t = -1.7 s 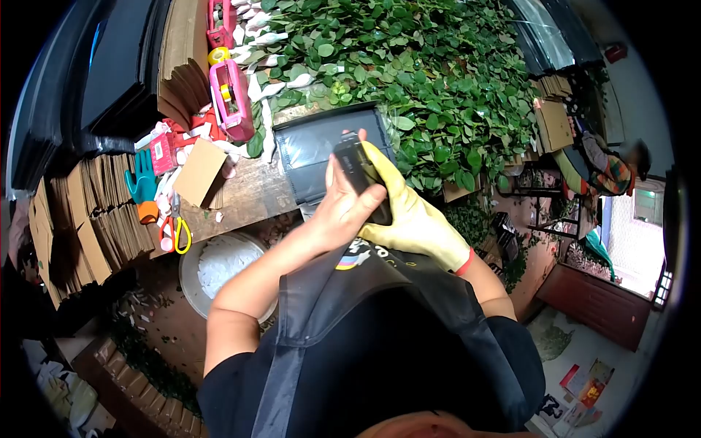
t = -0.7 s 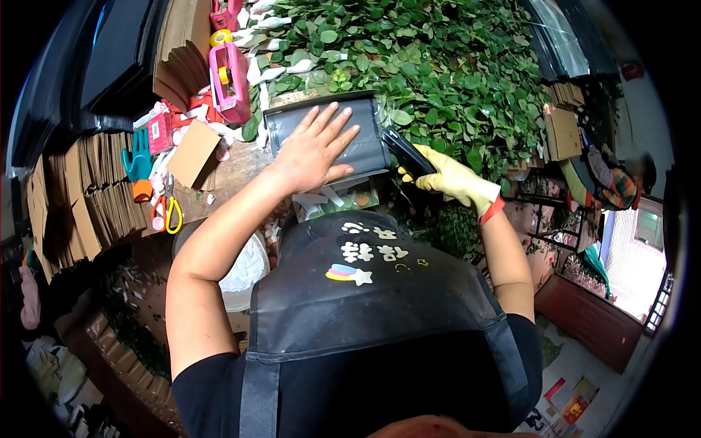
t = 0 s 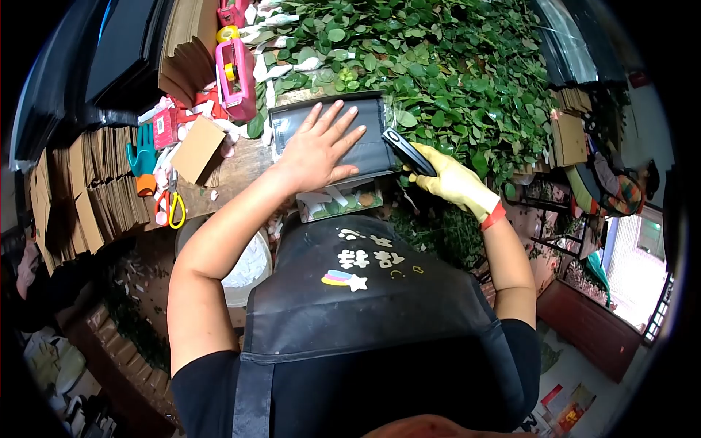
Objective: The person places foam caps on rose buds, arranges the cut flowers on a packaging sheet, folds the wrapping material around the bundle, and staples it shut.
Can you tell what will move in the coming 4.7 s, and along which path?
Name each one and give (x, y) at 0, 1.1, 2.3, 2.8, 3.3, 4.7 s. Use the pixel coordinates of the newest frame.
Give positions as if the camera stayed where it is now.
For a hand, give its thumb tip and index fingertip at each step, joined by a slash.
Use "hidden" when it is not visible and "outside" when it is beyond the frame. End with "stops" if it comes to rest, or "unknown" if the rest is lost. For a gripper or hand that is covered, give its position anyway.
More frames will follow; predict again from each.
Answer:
black stapler: (409, 153) (257, 150) (248, 160) stops
left hand: (356, 169)/(362, 126) (259, 164)/(239, 140) (237, 114)/(231, 122) (314, 145)/(290, 157) (302, 156)/(274, 111) (258, 103)/(266, 100)
right hand: (416, 178)/(412, 149) (425, 137)/(428, 116) (384, 177)/(380, 154) (382, 181)/(376, 157) (369, 180)/(363, 155) (284, 213)/(275, 212)

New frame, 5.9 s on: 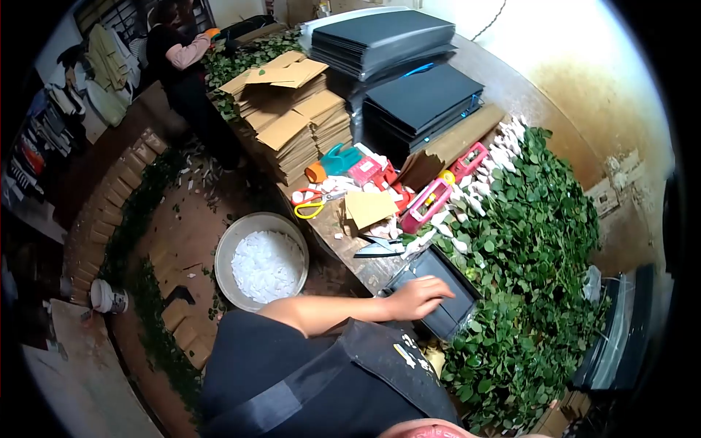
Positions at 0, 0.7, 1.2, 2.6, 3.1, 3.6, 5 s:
rose bundle in black wrapping: (438, 291) (437, 290) (438, 290) (460, 317) (458, 413) outside outside
left hand: (439, 302)/(451, 295) (396, 282)/(394, 300) (392, 282)/(387, 291) (410, 255)/(417, 267) (489, 344)/(496, 371) outside outside
right hand: (446, 329)/(441, 327) (445, 332)/(444, 332) (438, 346)/(438, 346) (419, 281)/(431, 300) outside/(441, 437) outside outside

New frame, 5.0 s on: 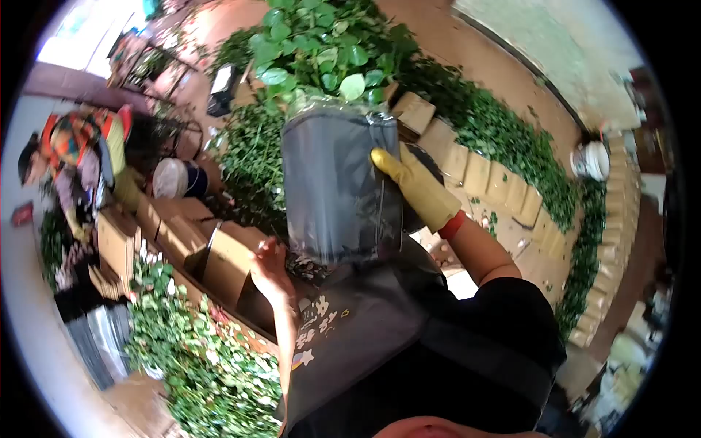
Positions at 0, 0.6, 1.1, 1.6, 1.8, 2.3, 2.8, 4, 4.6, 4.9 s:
rose bundle in black wrapping: (342, 175) (495, 186) (501, 226) (485, 165) (464, 151) (465, 156) hidden hidden hidden hidden
loose leaves and stem scraps: hidden hidden hidden hidden hidden hidden hidden (242, 365) (264, 405) (264, 405)
left hand: (246, 259)/(263, 252) (310, 299)/(309, 300) (368, 262)/(358, 253) (426, 208)/(388, 173) (427, 213)/(387, 174) (429, 207)/(389, 173) (428, 279)/(410, 265) (305, 410)/(306, 412) (304, 407)/(313, 410) (303, 404)/(313, 408)
right hand: (381, 152)/(374, 142) (523, 192)/(523, 175) (522, 225)/(523, 216) (496, 161)/(498, 160) (474, 147)/(480, 146) (473, 197)/(468, 192) (449, 226)/(448, 219) (260, 380)/(250, 383) (332, 421)/(321, 432) (325, 422)/(322, 426)

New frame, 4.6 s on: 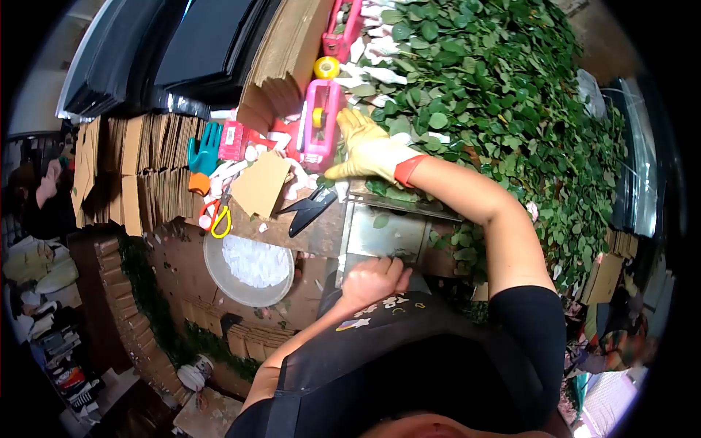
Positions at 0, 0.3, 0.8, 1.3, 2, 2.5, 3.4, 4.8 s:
loose leaves and stem scraps: (471, 224) (471, 224) (472, 218) (484, 226) (502, 255) (486, 312) hidden hidden
left hand: (407, 271)/(392, 273) (408, 269)/(391, 272) (409, 271)/(390, 273) (409, 273)/(392, 274) (406, 272)/(396, 268) (402, 268)/(396, 262) (402, 267)/(395, 264) (346, 252)/(347, 242)
right hand: (338, 172)/(342, 113) (344, 142)/(344, 124) (436, 157)/(434, 150) (349, 172)/(337, 156) (471, 223)/(484, 202) (513, 251)/(525, 239) (524, 282)/(538, 272) (454, 290)/(469, 269)

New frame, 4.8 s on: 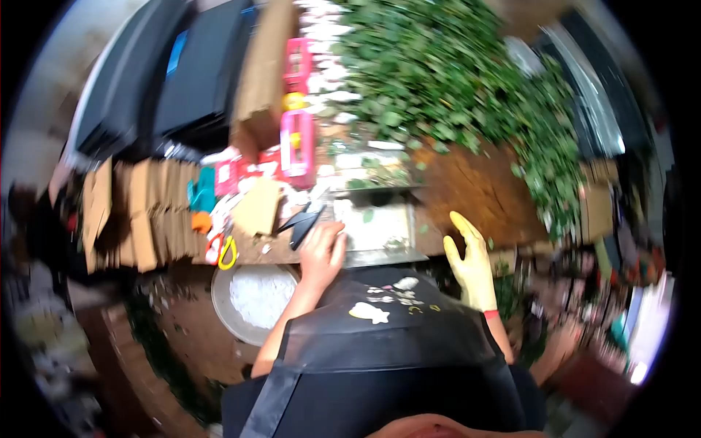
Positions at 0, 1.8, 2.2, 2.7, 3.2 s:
black corrugated sheet: hidden (351, 139) (453, 62) (392, 259) (381, 247)
left hand: (342, 237)/(340, 227) (470, 242)/(488, 236) (325, 164)/(333, 178) (362, 256)/(378, 276) (344, 246)/(325, 281)
right hand: (445, 245)/(452, 222) (494, 207)/(539, 199) (631, 197)/(649, 177) (404, 211)/(394, 169) (397, 189)/(389, 182)

